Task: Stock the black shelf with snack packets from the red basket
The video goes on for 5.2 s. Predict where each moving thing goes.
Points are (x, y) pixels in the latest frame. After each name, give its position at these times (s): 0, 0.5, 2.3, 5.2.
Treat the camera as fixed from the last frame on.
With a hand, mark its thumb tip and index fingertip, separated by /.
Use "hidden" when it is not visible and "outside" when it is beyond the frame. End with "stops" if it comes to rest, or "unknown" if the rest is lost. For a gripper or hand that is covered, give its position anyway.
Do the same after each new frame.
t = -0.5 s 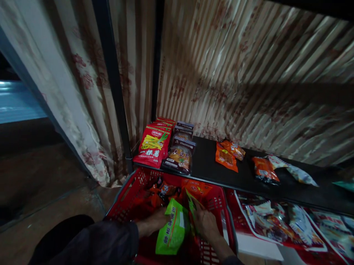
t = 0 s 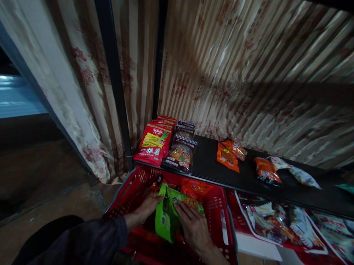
green snack packet: (164, 217) (156, 210) (163, 196) (159, 203)
green snack packet: (184, 206) (180, 203) (172, 188) (182, 194)
left hand: (167, 196)/(165, 202) (159, 192)/(160, 198) (146, 184)/(149, 185) (185, 206)/(186, 204)
right hand: (185, 220)/(173, 206) (180, 222)/(165, 214) (183, 205)/(182, 190) (196, 198)/(186, 202)

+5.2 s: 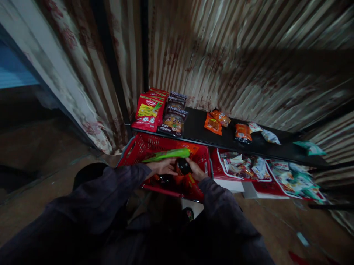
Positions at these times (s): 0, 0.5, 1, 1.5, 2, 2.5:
green snack packet: (174, 153) (160, 149) stops
orange snack stick packets: hidden (180, 170) (179, 166) (178, 163) (179, 165) (175, 164)
left hand: (177, 159)/(177, 158) (162, 158)/(161, 157) (168, 163)/(165, 165) (165, 164)/(163, 160) (169, 170)/(171, 164) (167, 169)/(173, 165)
right hand: (185, 154)/(178, 158) (185, 165)/(185, 164) unknown

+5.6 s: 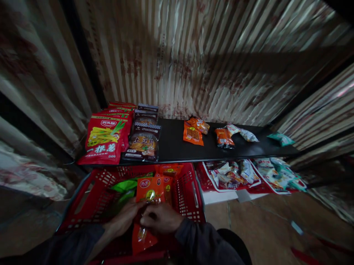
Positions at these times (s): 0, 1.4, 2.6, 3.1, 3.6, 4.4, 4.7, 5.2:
orange snack stick packets: (148, 210) (173, 187) (164, 165) (167, 162) (179, 152) (181, 161) (175, 169) (181, 163)
right hand: (143, 222)/(145, 224) (188, 177)/(183, 175) (173, 187)/(172, 173) (175, 184)/(175, 171) (188, 173)/(188, 167) (196, 178)/(194, 171) (193, 182)/(192, 175) (199, 172)/(195, 168)

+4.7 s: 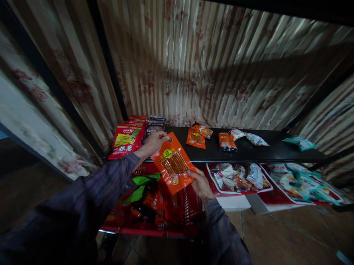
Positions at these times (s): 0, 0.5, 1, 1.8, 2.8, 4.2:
orange snack stick packets: (174, 163) (178, 158) (183, 151) (176, 152) (171, 152) (174, 161)
left hand: (170, 137)/(169, 139) (168, 138)/(167, 140) (167, 142)/(166, 140) (158, 140)/(164, 136) (164, 147)/(166, 143) (168, 159)/(171, 156)
right hand: (188, 173)/(188, 169) (194, 166)/(192, 164) (196, 170)/(193, 164) (185, 178)/(174, 170) (178, 174)/(177, 164) (186, 163)/(185, 162)

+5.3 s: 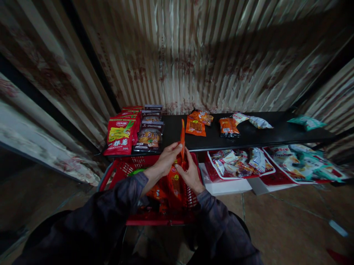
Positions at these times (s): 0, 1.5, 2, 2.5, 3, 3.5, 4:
orange snack stick packets: (183, 144) (181, 127) (177, 118) (171, 117) stops
left hand: (185, 146)/(186, 145) (174, 132)/(171, 126) (175, 127)/(172, 123) (174, 126)/(170, 123) (174, 125)/(169, 123) (173, 129)/(171, 126) (175, 130)/(171, 126)
right hand: (177, 164)/(183, 149) (186, 133)/(188, 131) (182, 121)/(181, 118) (179, 121)/(177, 118) (178, 122)/(179, 119) (178, 122)/(177, 121) (177, 123)/(176, 122)

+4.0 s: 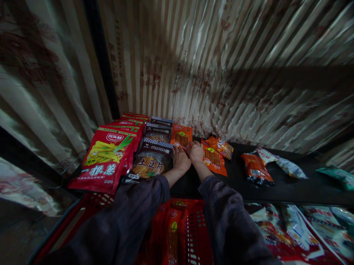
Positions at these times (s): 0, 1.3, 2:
left hand: (186, 156)/(180, 149) (148, 189)/(152, 169) (143, 182)/(146, 163)
right hand: (189, 146)/(187, 145) (170, 149)/(169, 149) (165, 148)/(167, 146)

